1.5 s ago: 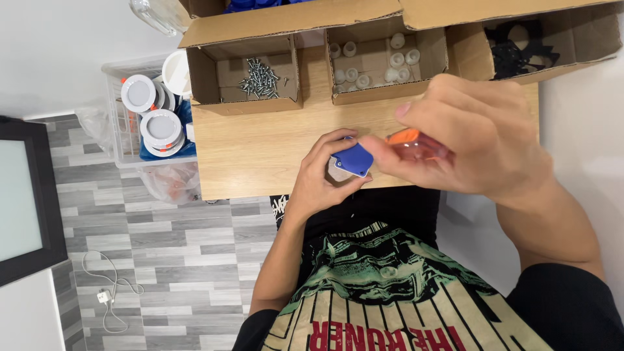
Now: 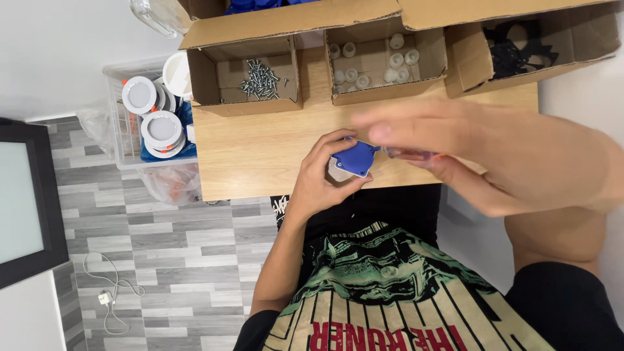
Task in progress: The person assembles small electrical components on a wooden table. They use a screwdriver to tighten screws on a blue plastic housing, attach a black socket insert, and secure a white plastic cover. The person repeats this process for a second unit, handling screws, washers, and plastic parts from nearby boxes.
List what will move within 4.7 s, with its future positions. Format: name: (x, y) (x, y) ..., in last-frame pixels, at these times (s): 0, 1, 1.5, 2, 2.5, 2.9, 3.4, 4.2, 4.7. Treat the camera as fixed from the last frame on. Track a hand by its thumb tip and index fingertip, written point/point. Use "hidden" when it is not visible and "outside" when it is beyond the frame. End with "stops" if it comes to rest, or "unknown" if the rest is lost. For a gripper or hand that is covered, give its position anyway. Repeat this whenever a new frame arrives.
orange-handled screwdriver: (402, 152) (411, 145) (406, 145) (401, 136) (401, 134) (427, 115) (324, 68) (318, 62) (464, 120)
left hand: (372, 178)/(355, 142) (371, 179)/(354, 143) (372, 179)/(354, 143) (375, 173)/(346, 144) (375, 172)/(346, 145) (369, 169)/(344, 145) (378, 172)/(347, 146) (376, 171)/(347, 144) (321, 161)/(307, 143)
right hand: (432, 153)/(380, 138) (428, 159)/(391, 115) (388, 176)/(401, 115) (430, 135)/(389, 115) (390, 158)/(409, 104) (425, 134)/(422, 104) (315, 91)/(319, 49) (310, 80)/(311, 45) (513, 123)/(572, 100)

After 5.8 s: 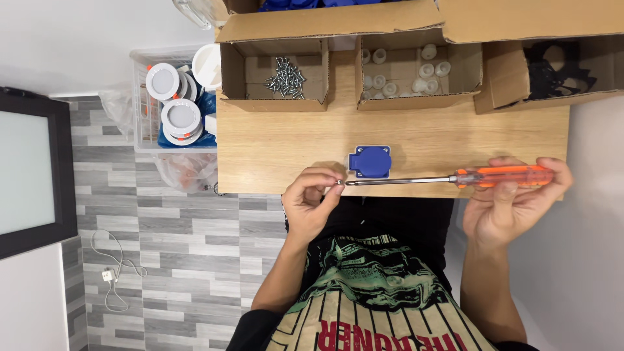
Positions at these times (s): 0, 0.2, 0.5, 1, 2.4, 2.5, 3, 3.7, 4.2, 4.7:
orange-handled screwdriver: (462, 178) (461, 180) (461, 183) (484, 201) (458, 156) (459, 157) (424, 182) (422, 171) (439, 187) (423, 189)
white housing with blue socket lid: (371, 162) (371, 162) (371, 162) (371, 162) (381, 182) (381, 181) (372, 182) (374, 188) (377, 187) (364, 193)
small metal screw: (340, 182) (342, 186) (345, 188) (358, 215) hidden hidden hidden hidden hidden hidden
left hand: (342, 187)/(335, 183) (344, 191)/(340, 190) (345, 192)/(342, 191) (348, 218)/(355, 201) (408, 216)/(395, 158) (410, 215)/(402, 160) (406, 209)/(398, 163) (396, 199)/(391, 165) (406, 200)/(394, 156) (389, 194)/(382, 183)
right hand: (511, 183)/(543, 166) (507, 185)/(542, 169) (507, 189)/(544, 173) (524, 203)/(583, 181) (409, 177)/(452, 130) (404, 181)/(457, 108) (443, 175)/(444, 119) (382, 166)/(407, 137) (458, 179)/(405, 169) (395, 160)/(404, 146)

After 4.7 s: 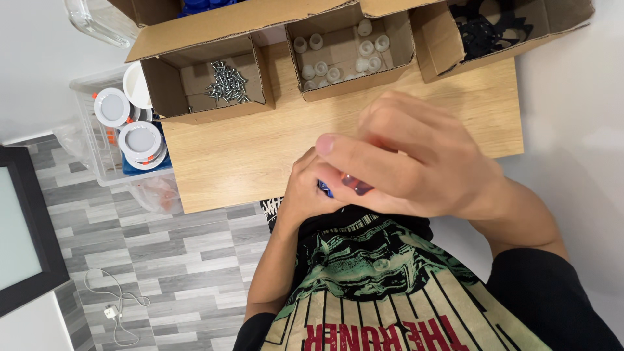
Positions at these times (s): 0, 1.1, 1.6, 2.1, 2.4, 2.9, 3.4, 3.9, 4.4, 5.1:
orange-handled screwdriver: (357, 182) (367, 193) (371, 173) (385, 164) (370, 181) (385, 168) (371, 172) (379, 192) (400, 216) (380, 203)
white housing with blue socket lid: (327, 187) (327, 184) (336, 177) (330, 178) (336, 178) (326, 173) (331, 179) (335, 176) (335, 177) (336, 171)
left hand: (350, 183)/(342, 174) (354, 183)/(345, 161) (368, 189)/(349, 152) (355, 192)/(346, 153) (353, 180)/(349, 160) (354, 179)/(350, 161) (350, 180)/(349, 158) (360, 183)/(355, 149) (361, 187)/(352, 159) (363, 191)/(350, 156)
right hand: (328, 157)/(323, 143) (331, 155)/(340, 155) (365, 189)/(343, 157) (309, 197)/(328, 159) (426, 170)/(347, 203) (322, 172)/(333, 168) (398, 176)/(349, 195) (317, 205)/(340, 158) (416, 189)/(356, 210) (395, 186)/(340, 185)

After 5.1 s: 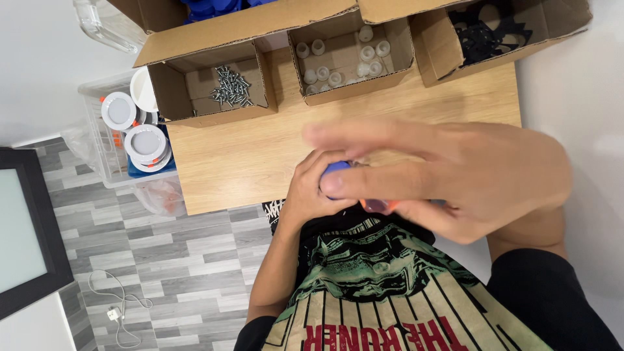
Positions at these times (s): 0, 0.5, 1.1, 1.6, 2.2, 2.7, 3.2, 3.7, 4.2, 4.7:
orange-handled screwdriver: (376, 203) (382, 192) (381, 183) (373, 199) (375, 182) (371, 164) (401, 164) (447, 112) (400, 135) (385, 136)
left hand: (363, 193)/(350, 158) (356, 183)/(349, 156) (360, 186)/(350, 161) (358, 182)/(350, 162) (366, 192)/(350, 156) (365, 190)/(345, 158) (357, 185)/(347, 157) (367, 187)/(347, 158) (346, 185)/(321, 150) (338, 199)/(317, 158)
right hand: (392, 187)/(337, 185) (336, 184)/(337, 162) (415, 178)/(346, 207) (325, 190)/(331, 164) (376, 186)/(353, 174) (380, 167)/(331, 144) (363, 189)/(377, 139) (462, 100)/(491, 87) (416, 144)/(433, 127) (400, 159)/(410, 132)

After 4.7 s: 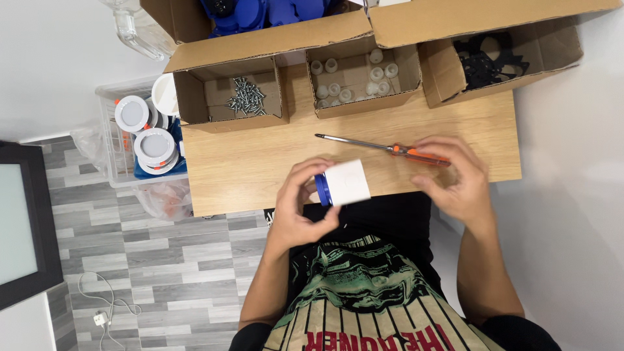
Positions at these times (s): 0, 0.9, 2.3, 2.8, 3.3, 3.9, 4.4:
white housing with blue socket lid: (343, 184) (353, 191) (351, 198) (352, 200) (350, 203) (354, 194) (344, 196)
left hand: (344, 207)/(327, 166) (353, 215)/(342, 168) (351, 218)/(348, 177) (350, 220)/(346, 196) (347, 215)/(349, 178) (348, 225)/(338, 169) (345, 215)/(336, 178)
right hand: (404, 173)/(415, 148) (370, 220)/(373, 147) (359, 225)/(362, 171) (364, 210)/(369, 163) (360, 216)/(367, 174) (362, 215)/(363, 165) (359, 215)/(358, 156)

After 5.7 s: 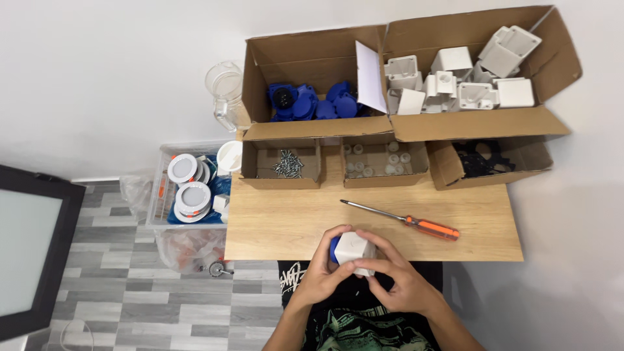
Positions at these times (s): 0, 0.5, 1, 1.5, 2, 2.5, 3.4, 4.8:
white housing with blue socket lid: (352, 252) (171, 218) (200, 203) (216, 202) hidden hidden hidden hidden
blue socket with black insert: hidden hidden hidden hidden hidden hidden (288, 130) (370, 232)
left hand: (353, 263)/(348, 228) (146, 218)/(167, 198) (188, 200)/(196, 196) (158, 176)/(166, 169) (290, 66)/(288, 58) (329, 99)/(333, 97) (306, 128)/(302, 112) (382, 253)/(366, 215)
right hand: (369, 275)/(354, 263) (383, 251)/(381, 235) (373, 253)/(371, 244) (373, 253)/(369, 245) (376, 255)/(372, 249) (376, 255)/(374, 250) (380, 257)/(377, 252) (484, 155)/(482, 148)

